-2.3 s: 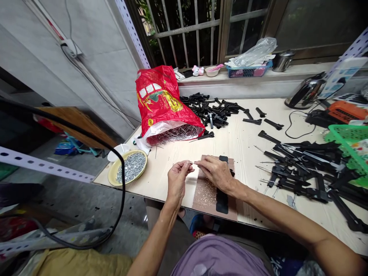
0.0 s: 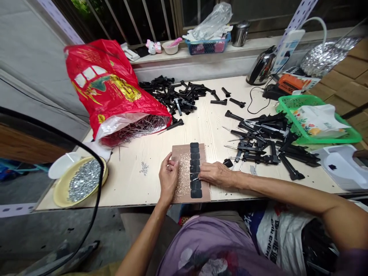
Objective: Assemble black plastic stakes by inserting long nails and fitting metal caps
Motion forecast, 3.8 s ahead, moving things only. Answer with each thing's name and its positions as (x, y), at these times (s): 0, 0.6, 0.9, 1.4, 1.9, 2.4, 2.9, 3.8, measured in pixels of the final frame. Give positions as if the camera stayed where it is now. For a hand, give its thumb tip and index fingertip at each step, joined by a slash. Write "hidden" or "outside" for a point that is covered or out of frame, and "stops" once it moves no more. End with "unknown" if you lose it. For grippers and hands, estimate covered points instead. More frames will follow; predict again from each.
long steel nail: hidden hidden hidden (136, 167) (156, 163) (171, 163) (197, 153) hidden
left hand: (179, 163)/(172, 154) (150, 170)/(148, 162) (133, 178)/(137, 173) (132, 170)/(138, 168) (150, 165)/(153, 163) (164, 163)/(166, 160) (182, 163)/(177, 155) (182, 162)/(180, 155)
right hand: (201, 179)/(202, 182) (164, 134)/(165, 135) (164, 136)/(166, 136) (145, 168)/(143, 166) (162, 164)/(164, 163) (173, 162)/(179, 169) (203, 151)/(204, 153) (205, 162)/(206, 166)

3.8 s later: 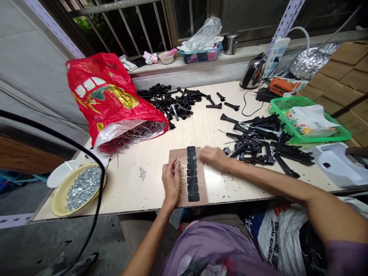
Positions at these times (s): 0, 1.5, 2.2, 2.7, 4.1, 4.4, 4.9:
large bunch of black stakes with nails: (256, 143) (251, 141) (253, 138) (256, 143) outside hidden hidden
small bunch of black stakes with nails: hidden hidden hidden hidden (225, 138) (225, 138) (214, 124)
small bunch of black stakes with nails: hidden hidden hidden hidden (246, 130) (246, 130) (227, 127)
left hand: (179, 165)/(178, 158) (235, 164)/(225, 148) (239, 152)/(235, 141) (262, 155)/(260, 151) (316, 239)/(327, 219) (225, 180)/(224, 177) (212, 136)/(221, 128)
right hand: (202, 165)/(203, 169) (256, 155)/(251, 156) (280, 158)/(286, 136) (264, 157)/(267, 154) outside (261, 157)/(252, 140) (232, 134)/(228, 129)

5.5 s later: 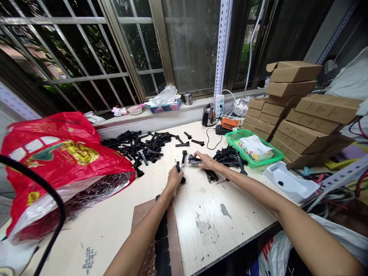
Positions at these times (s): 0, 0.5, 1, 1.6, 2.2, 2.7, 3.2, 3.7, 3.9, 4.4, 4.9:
small bunch of black stakes with nails: (180, 172) (182, 164) outside hidden hidden hidden hidden hidden hidden hidden hidden
small bunch of black stakes with nails: (194, 160) (202, 145) outside hidden hidden hidden hidden hidden hidden hidden hidden
handful of black stakes with nails: hidden (219, 172) (219, 172) (243, 187) (214, 195) (209, 189) (206, 190) (201, 189) (202, 189) (263, 215) hidden
handful of black stakes with nails: hidden hidden (229, 154) (229, 154) (229, 154) (229, 154) (220, 153) (209, 160) (202, 167) (233, 164) hidden
left hand: (182, 173)/(181, 169) (188, 163)/(186, 162) outside (243, 206)/(243, 210) (215, 181)/(216, 182) (210, 179)/(210, 177) (208, 180)/(208, 179) (202, 178)/(201, 178) (204, 178)/(203, 177) (269, 202)/(260, 186) (249, 221)/(239, 201)
right hand: (200, 165)/(194, 158) (209, 156)/(205, 144) outside/(352, 235) (245, 196)/(243, 192) (224, 178)/(222, 171) (224, 161)/(230, 158) (216, 159)/(225, 151) (214, 166)/(217, 162) (208, 174)/(210, 171) (266, 194)/(263, 186) (342, 267)/(321, 240)

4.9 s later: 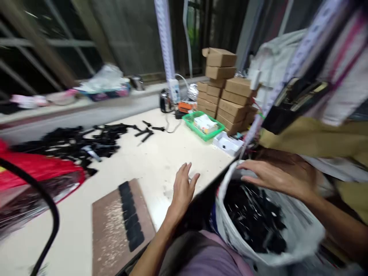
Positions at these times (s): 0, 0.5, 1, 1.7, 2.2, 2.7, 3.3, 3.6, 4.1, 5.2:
black stake with nail: (147, 136) (145, 138) (189, 137) hidden hidden hidden hidden hidden hidden hidden
black plastic stake: (141, 133) (141, 133) (141, 133) (141, 133) (141, 133) (141, 133) (127, 141) hidden hidden hidden
black plastic stake: (147, 123) (147, 123) (147, 123) (147, 123) (147, 123) (147, 123) (128, 130) hidden hidden hidden
black plastic stake: (158, 129) (158, 129) (158, 129) (158, 129) (158, 129) (150, 130) (138, 134) stops
bundle of black plastic stakes: hidden hidden hidden hidden hidden hidden hidden hidden (104, 172) (80, 193)
left hand: (196, 175)/(191, 164) (167, 176)/(160, 167) (169, 172)/(160, 164) (171, 171)/(163, 162) (166, 173)/(160, 166) (130, 169)/(129, 163) (116, 173)/(112, 166) (116, 173)/(112, 166) (102, 173)/(110, 172) (82, 183)/(85, 181)
right hand: (241, 178)/(235, 170) (141, 142)/(137, 144) (179, 142)/(174, 138) (226, 193)/(231, 181) (231, 188)/(233, 188) (147, 130)/(147, 128) (112, 132)/(117, 126) (96, 146)/(100, 143) (112, 157)/(114, 156) (112, 170)/(101, 171)

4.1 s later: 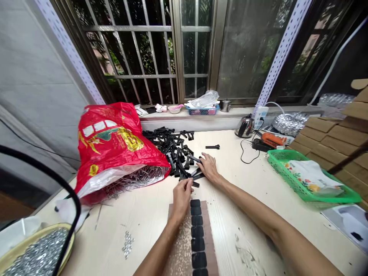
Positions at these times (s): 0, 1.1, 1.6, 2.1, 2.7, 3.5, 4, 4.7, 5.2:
bundle of black plastic stakes: (190, 176) (177, 190) (176, 195) (157, 194) (154, 197) hidden hidden outside outside
handful of long steel nails: hidden hidden hidden hidden hidden (132, 184) (126, 188) (125, 191) (129, 193)
left hand: (193, 179)/(195, 180) (180, 182)/(182, 181) (179, 188)/(180, 185) (173, 191)/(172, 189) (170, 197)/(167, 194) unknown
right hand: (197, 164)/(197, 164) (197, 179)/(189, 175) (186, 185)/(185, 181) (185, 188)/(184, 185) (178, 184)/(176, 184) (136, 179)/(143, 171) (133, 181)/(138, 173) (133, 189)/(131, 184) (131, 203)/(128, 202)

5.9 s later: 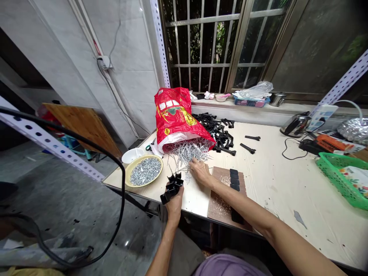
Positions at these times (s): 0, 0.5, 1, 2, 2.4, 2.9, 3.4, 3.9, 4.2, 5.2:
bundle of black plastic stakes: (172, 187) (166, 184) (170, 179) (163, 181) (160, 182) (170, 181) (163, 183) (167, 179) (164, 176) (165, 176)
long steel nail: hidden hidden hidden (180, 174) (178, 170) (176, 167) hidden hidden hidden hidden
long steel nail: hidden hidden hidden hidden hidden hidden (182, 173) (176, 161) (169, 168) hidden
right hand: (193, 169)/(190, 167) (205, 168)/(205, 170) (204, 165)/(202, 167) (184, 171)/(187, 173) (182, 168)/(183, 170) (178, 165)/(179, 166) (184, 171)/(186, 173) (181, 154)/(181, 150) (173, 164)/(171, 162) (173, 148)/(173, 137)

